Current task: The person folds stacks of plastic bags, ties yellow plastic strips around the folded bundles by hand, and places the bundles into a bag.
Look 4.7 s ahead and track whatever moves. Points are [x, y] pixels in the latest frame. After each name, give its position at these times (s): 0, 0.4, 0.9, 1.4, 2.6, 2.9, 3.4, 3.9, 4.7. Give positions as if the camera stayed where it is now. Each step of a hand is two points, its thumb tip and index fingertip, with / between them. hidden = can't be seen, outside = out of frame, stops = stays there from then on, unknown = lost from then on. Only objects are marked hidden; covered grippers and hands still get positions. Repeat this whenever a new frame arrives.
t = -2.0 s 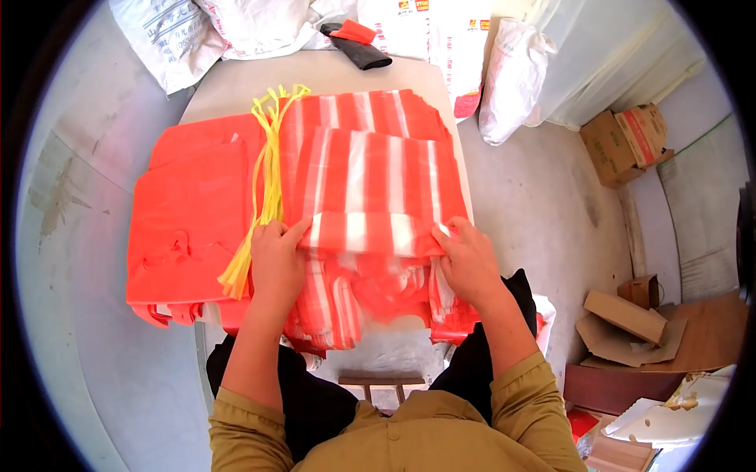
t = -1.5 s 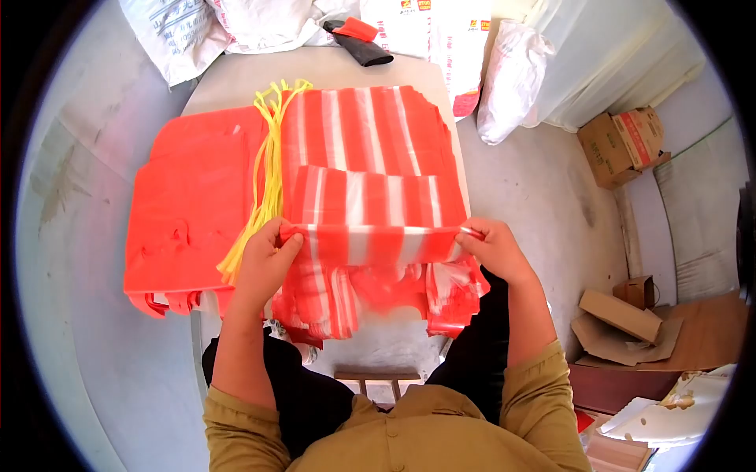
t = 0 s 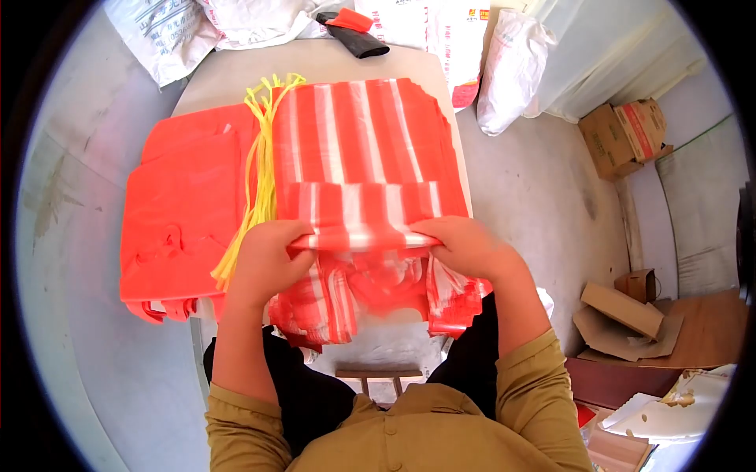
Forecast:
small stack of red-and-white striped plastic bags: [364, 221] [361, 227] [376, 226] [372, 228] [358, 237] [356, 227] [361, 226] [367, 231] [385, 232]
left hand: [304, 255]/[306, 229] [333, 242]/[332, 208] [342, 246]/[352, 217] [317, 246]/[320, 227] [363, 298]/[356, 269] [365, 292]/[350, 267] [367, 301]/[346, 267] [370, 297]/[347, 262] [292, 252]/[285, 237]
right hand: [436, 249]/[420, 225] [400, 238]/[388, 198] [376, 245]/[358, 215] [469, 228]/[454, 210] [374, 260]/[385, 219] [356, 257]/[366, 212] [365, 180]/[363, 153] [392, 213]/[413, 185] [386, 238]/[413, 187]

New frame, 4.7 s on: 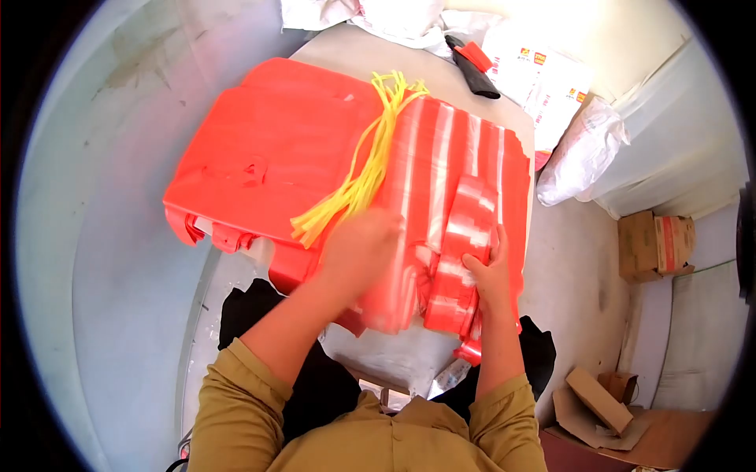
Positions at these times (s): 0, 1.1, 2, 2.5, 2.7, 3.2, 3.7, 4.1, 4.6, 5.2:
small stack of red-and-white striped plastic bags: [462, 251] [482, 257] [448, 251] [447, 249] [443, 260] stops
yellow plastic strip: hidden [435, 175] [451, 236] [473, 258] [477, 258] [480, 257] [470, 263] [451, 243] stops
left hand: [399, 234]/[394, 218] [426, 209]/[451, 233] [452, 243]/[457, 228] [434, 228]/[431, 209] [418, 246]/[418, 224] [434, 262]/[441, 240] [440, 269]/[450, 259] [444, 251]/[449, 241] [447, 252]/[444, 248] [439, 234]/[434, 234]
right hand: [466, 256]/[497, 224] [494, 258]/[513, 227] [492, 272]/[490, 269] [498, 272]/[493, 281] [511, 260]/[501, 271] [533, 271]/[516, 258] [494, 263]/[494, 246] [463, 255]/[462, 247] [460, 263]/[461, 248] [469, 249]/[469, 237]

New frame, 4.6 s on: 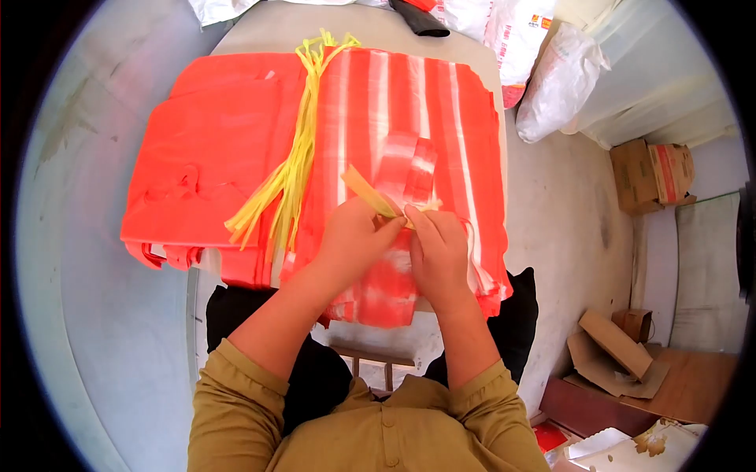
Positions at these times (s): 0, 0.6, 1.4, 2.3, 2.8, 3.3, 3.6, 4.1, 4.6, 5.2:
small stack of red-and-white striped plastic bags: [397, 229] [397, 229] [397, 229] [397, 229] [397, 229] [397, 229] [397, 229] [400, 235] [384, 251] [396, 228]
yellow plastic strip: [393, 212] [400, 212] [387, 209] [400, 208] [397, 214] [395, 219] [394, 222] [395, 221] [390, 234] [400, 196]
left hand: [398, 221]/[393, 217] [384, 201]/[378, 203] [393, 215]/[385, 217] [390, 216]/[387, 215] [387, 223]/[384, 215] [383, 217]/[382, 214] [370, 210]/[366, 203] [386, 247]/[377, 228] [384, 231]/[381, 219] [397, 253]/[391, 223]
right hand: [414, 232]/[410, 215] [423, 213]/[421, 198] [405, 211]/[398, 215] [400, 226]/[398, 211] [403, 223]/[398, 204] [400, 233]/[398, 220] [410, 238]/[409, 232] [416, 242]/[428, 202] [405, 236]/[436, 191] [427, 201]/[442, 179]

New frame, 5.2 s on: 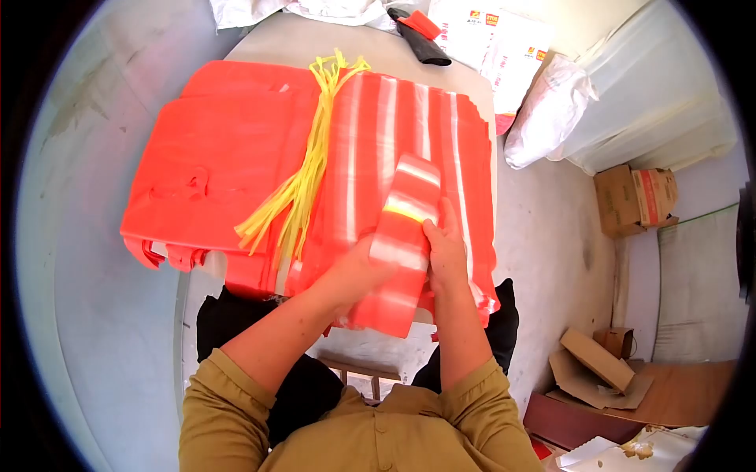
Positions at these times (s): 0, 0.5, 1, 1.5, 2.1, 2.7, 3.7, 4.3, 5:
small stack of red-and-white striped plastic bags: [399, 243] [400, 244] [400, 247] [397, 246] [388, 242] [373, 234] [206, 183] [174, 193] [197, 175]
yellow plastic strip: [404, 214] [410, 216] [407, 220] [398, 219] [382, 226] [375, 222] [191, 170] [168, 176] [194, 172]
left hand: [402, 265]/[395, 238] [397, 263]/[388, 236] [396, 265]/[385, 236] [391, 259]/[382, 234] [375, 232]/[373, 209] [362, 218]/[348, 196] [215, 187]/[178, 167] [185, 191]/[166, 161] [220, 205]/[210, 172]
right hand: [428, 220]/[441, 200] [432, 235]/[433, 221] [427, 242]/[433, 227] [412, 247]/[428, 219] [398, 251]/[417, 216] [389, 253]/[412, 206] [340, 260]/[367, 204] [405, 254]/[414, 219] [508, 320]/[522, 306]

